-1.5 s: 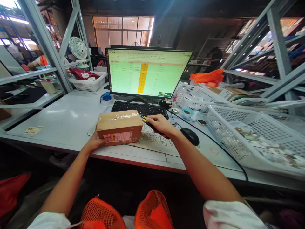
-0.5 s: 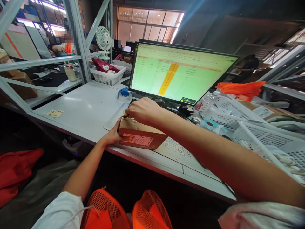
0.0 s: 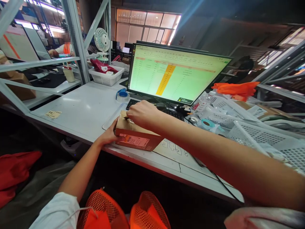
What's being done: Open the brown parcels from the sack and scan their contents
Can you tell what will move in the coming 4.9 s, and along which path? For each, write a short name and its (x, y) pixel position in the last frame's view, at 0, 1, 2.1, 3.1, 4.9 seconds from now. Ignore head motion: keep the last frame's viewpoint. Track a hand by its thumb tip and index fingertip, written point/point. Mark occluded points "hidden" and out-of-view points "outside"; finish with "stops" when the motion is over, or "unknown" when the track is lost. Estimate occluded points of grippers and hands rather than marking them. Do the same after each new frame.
brown cardboard parcel with side label: (139, 132) (136, 131) (135, 133) (216, 212) hidden
yellow and black utility knife: (127, 118) (171, 149) stops
white and pink product box: hidden hidden (136, 127) (156, 169) hidden
left hand: (125, 138)/(121, 117) (134, 128)/(127, 126) (133, 133)/(139, 121) (159, 181)/(164, 175) unknown
right hand: (132, 116)/(131, 119) (147, 122)/(145, 116) (139, 107)/(142, 115) outside/(244, 207) unknown

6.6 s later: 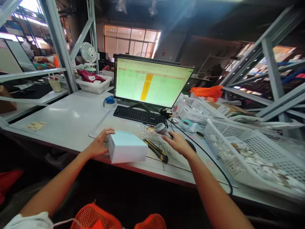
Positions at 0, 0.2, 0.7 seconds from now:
gray handheld barcode scanner: (163, 130) (170, 139) (179, 143)
white and pink product box: (127, 147) (118, 128) (115, 127)
left hand: (112, 146)/(115, 134) (108, 138)/(103, 123) (110, 138)/(105, 126)
right hand: (162, 135)/(164, 138) (170, 143)/(174, 141) (151, 121)/(152, 118)

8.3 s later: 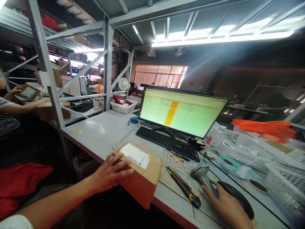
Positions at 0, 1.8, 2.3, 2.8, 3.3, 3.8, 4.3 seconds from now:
gray handheld barcode scanner: (204, 178) (187, 145) (197, 163) (202, 173) (211, 186) stops
brown cardboard parcel printed 'beauty': (138, 172) (144, 169) (144, 168) (150, 154) (146, 146) stops
left hand: (118, 176)/(130, 171) (128, 182)/(140, 180) (128, 183)/(141, 181) (136, 159)/(148, 138) (135, 137)/(132, 124) (135, 152)/(131, 139) (134, 151)/(130, 136)
right hand: (205, 183)/(209, 181) (195, 162)/(199, 165) unknown

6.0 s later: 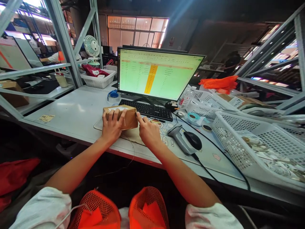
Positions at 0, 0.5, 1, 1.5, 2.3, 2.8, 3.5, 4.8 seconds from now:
yellow and black utility knife: (141, 118) (155, 125) (160, 122) (161, 140) (116, 111) (165, 128) (161, 137) (161, 137)
brown cardboard parcel printed 'beauty': (121, 118) (117, 114) (129, 127) (130, 128) (132, 130) (129, 124) (130, 126) (128, 126)
left hand: (119, 126)/(125, 109) (115, 124)/(104, 104) (120, 138)/(118, 124) unknown
right hand: (143, 126)/(137, 113) (155, 128)/(151, 116) (156, 124)/(151, 116) (155, 142)/(149, 131) (124, 112)/(120, 116) (169, 130)/(162, 125) (133, 120)/(132, 114) (137, 103)/(138, 107)

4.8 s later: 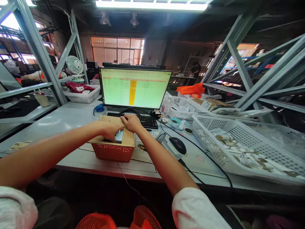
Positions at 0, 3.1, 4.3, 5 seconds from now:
gray handheld barcode scanner: (168, 144) (167, 146) (132, 174) (164, 142)
white product box with black logo: (119, 135) (116, 133) (126, 138) (126, 139)
left hand: (116, 142)/(122, 133) (110, 145)/(102, 131) (115, 143)/(116, 138) (116, 144)/(115, 139)
right hand: (121, 117)/(122, 120) (176, 152)/(178, 144) (138, 182)/(134, 170) (166, 146)/(170, 141)

